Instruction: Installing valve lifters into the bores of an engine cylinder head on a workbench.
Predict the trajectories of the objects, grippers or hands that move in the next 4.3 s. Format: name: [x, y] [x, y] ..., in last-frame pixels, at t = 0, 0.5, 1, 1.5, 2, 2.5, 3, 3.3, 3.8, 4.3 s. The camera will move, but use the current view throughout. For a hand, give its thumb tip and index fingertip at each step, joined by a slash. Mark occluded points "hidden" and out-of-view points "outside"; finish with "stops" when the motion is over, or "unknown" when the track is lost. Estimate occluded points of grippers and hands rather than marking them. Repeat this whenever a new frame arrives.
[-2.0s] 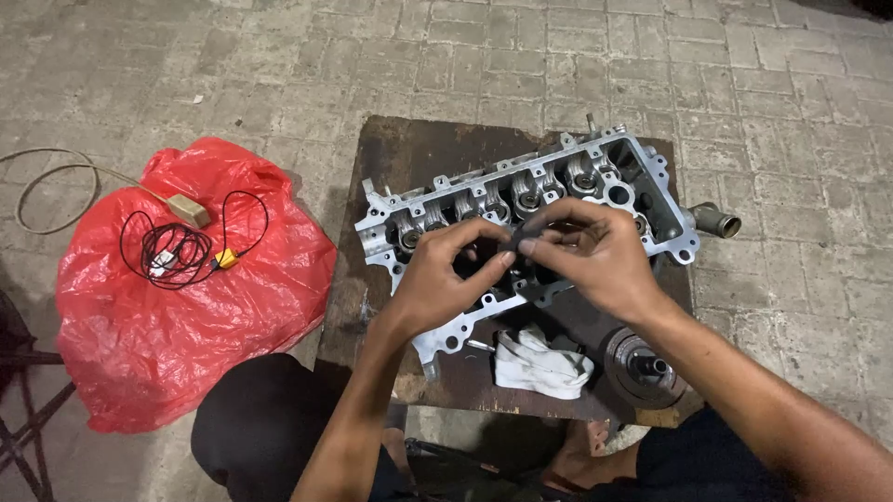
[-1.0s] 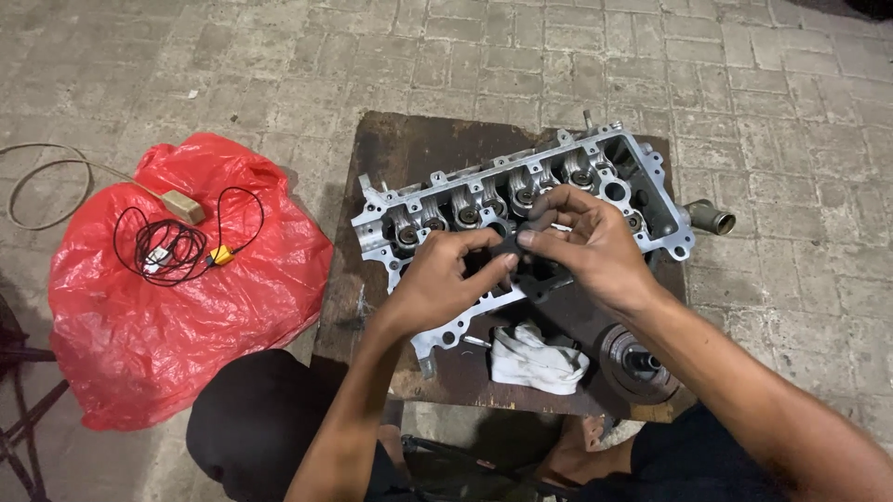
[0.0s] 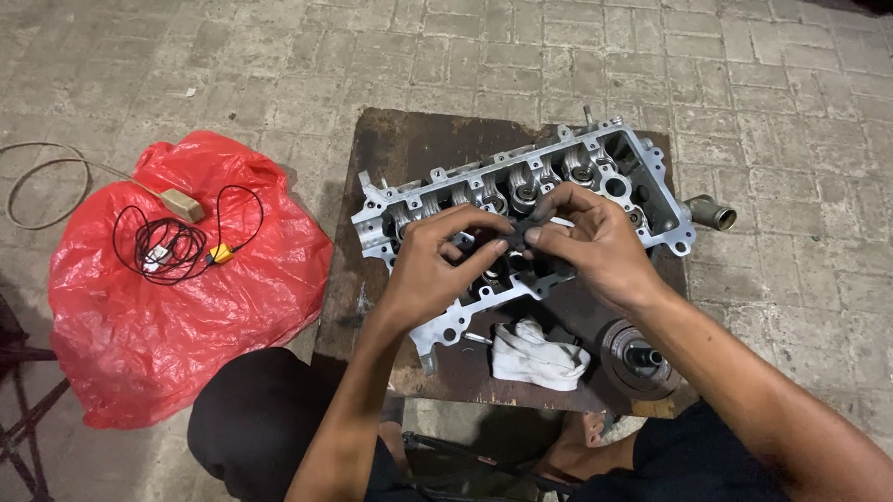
small dark piece of sandpaper: [518, 234] [508, 241] [564, 175] [521, 196] [501, 209] [494, 206] [492, 203] [489, 197] stops
left hand: [501, 245]/[512, 227] [496, 238]/[502, 224] [425, 198]/[434, 182] [379, 175]/[380, 161] [382, 180]/[390, 165] stops
right hand: [521, 241]/[533, 218] [519, 242]/[520, 229] [557, 188]/[568, 162] [526, 200]/[517, 187] [504, 219]/[496, 201] [498, 219]/[495, 205] [496, 216]/[490, 201] [488, 206]/[485, 191] [501, 213]/[498, 201] [492, 204]/[492, 194]

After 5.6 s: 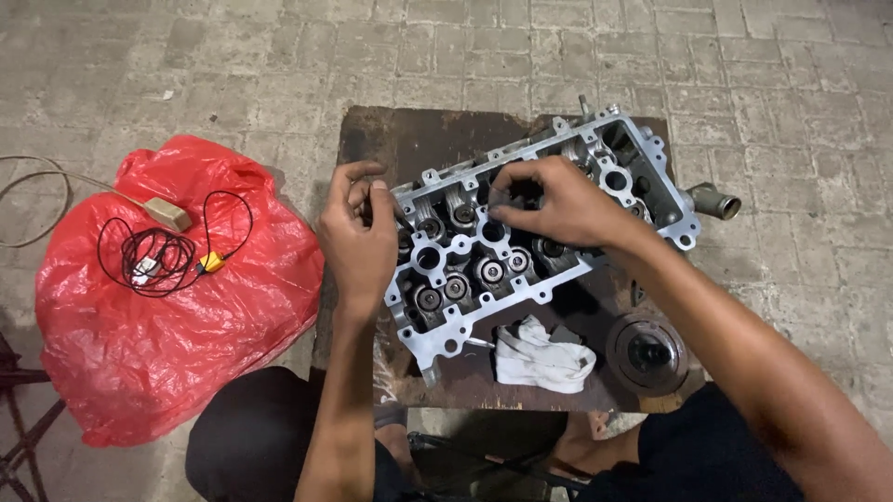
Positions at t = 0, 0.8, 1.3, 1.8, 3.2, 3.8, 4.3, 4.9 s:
left hand: [375, 187]/[385, 173] [377, 184]/[384, 170] [376, 185]/[384, 169] [376, 184]/[384, 171] [268, 221]/[284, 199] [275, 213]/[288, 198] [281, 213]/[291, 201] [285, 209]/[294, 196]

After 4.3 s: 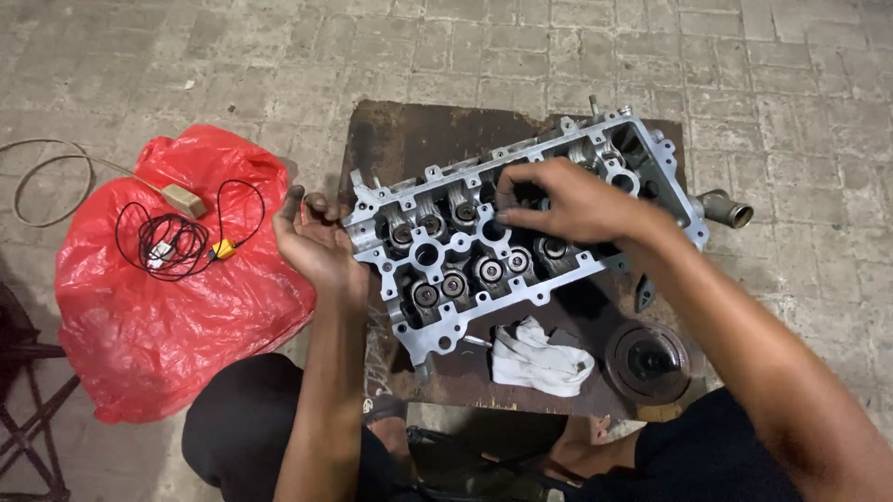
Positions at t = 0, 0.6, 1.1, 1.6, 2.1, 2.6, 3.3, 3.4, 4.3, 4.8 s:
small dark piece of sandpaper: [501, 209] [498, 202] [503, 207] [504, 225] [506, 213] [506, 231] [511, 216] [513, 213] [506, 211] [509, 227]
right hand: [506, 222]/[501, 215] [502, 220]/[497, 208] [503, 223]/[499, 211] [512, 236]/[506, 230] [507, 226]/[507, 219] [508, 244]/[507, 233] [514, 226]/[514, 220] [515, 228]/[515, 219] [511, 223]/[507, 218] [512, 234]/[507, 228]

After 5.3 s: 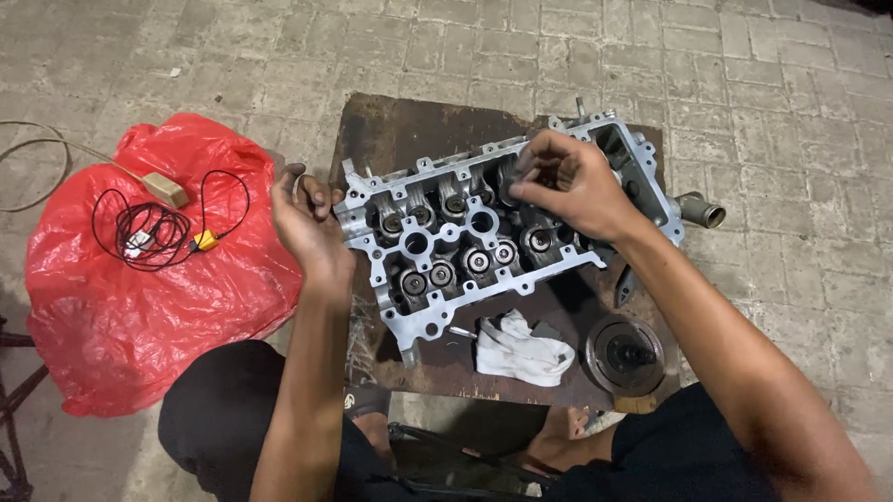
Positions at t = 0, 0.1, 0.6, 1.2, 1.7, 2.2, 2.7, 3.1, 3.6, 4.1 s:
small dark piece of sandpaper: [518, 183] [509, 196] [501, 196] [491, 227] [487, 224] [481, 225] [489, 225] [492, 231] [471, 217] [487, 230]
right hand: [516, 193]/[522, 167] [507, 212]/[502, 189] [504, 206]/[494, 193] [494, 244]/[491, 229] [493, 240]/[482, 203] [488, 241]/[484, 224] [491, 240]/[500, 236] [501, 241]/[511, 237] [477, 234]/[481, 214] [488, 236]/[470, 198]

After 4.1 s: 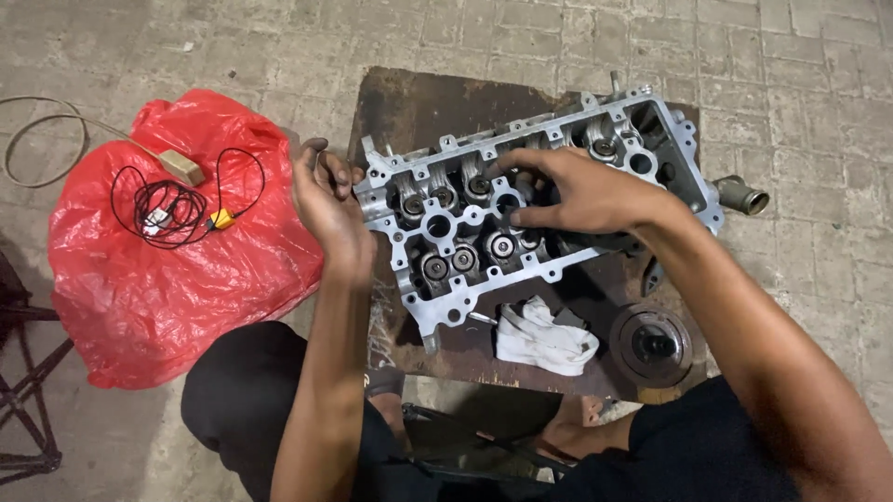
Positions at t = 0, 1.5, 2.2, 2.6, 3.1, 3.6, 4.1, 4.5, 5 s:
right hand: [515, 218]/[496, 178] [525, 220]/[523, 208] [502, 214]/[493, 176] [513, 221]/[496, 179] [508, 209]/[495, 177] [527, 218]/[518, 194] [507, 217]/[507, 202] [510, 218]/[508, 204] [513, 218]/[508, 209]

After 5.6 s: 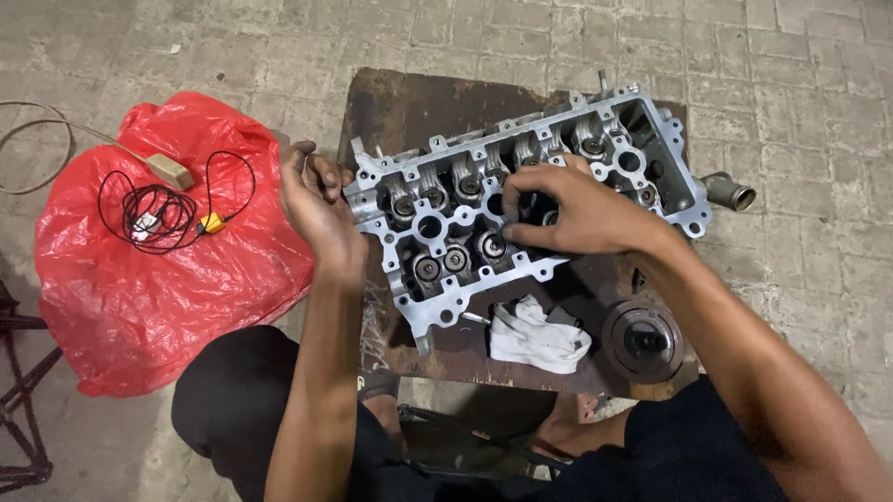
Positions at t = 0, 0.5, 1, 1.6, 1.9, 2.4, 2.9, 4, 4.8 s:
small dark piece of sandpaper: [508, 224] [504, 213] [507, 220] [502, 206] [504, 207] [508, 225] [506, 205] [565, 200] [532, 213]
left hand: [299, 159]/[309, 152] [301, 161]/[310, 154] [301, 160]/[308, 153] [300, 161]/[309, 155] [300, 159]/[309, 153] [298, 158]/[309, 149] [299, 159]/[308, 152] [403, 149]/[421, 138] [515, 207]/[516, 183]
right hand: [508, 233]/[508, 219] [507, 223]/[507, 212] [510, 232]/[511, 223] [502, 218]/[506, 214] [508, 216]/[509, 214] [508, 233]/[511, 226] [502, 213]/[508, 212] [568, 172]/[562, 176] [549, 193]/[554, 171]

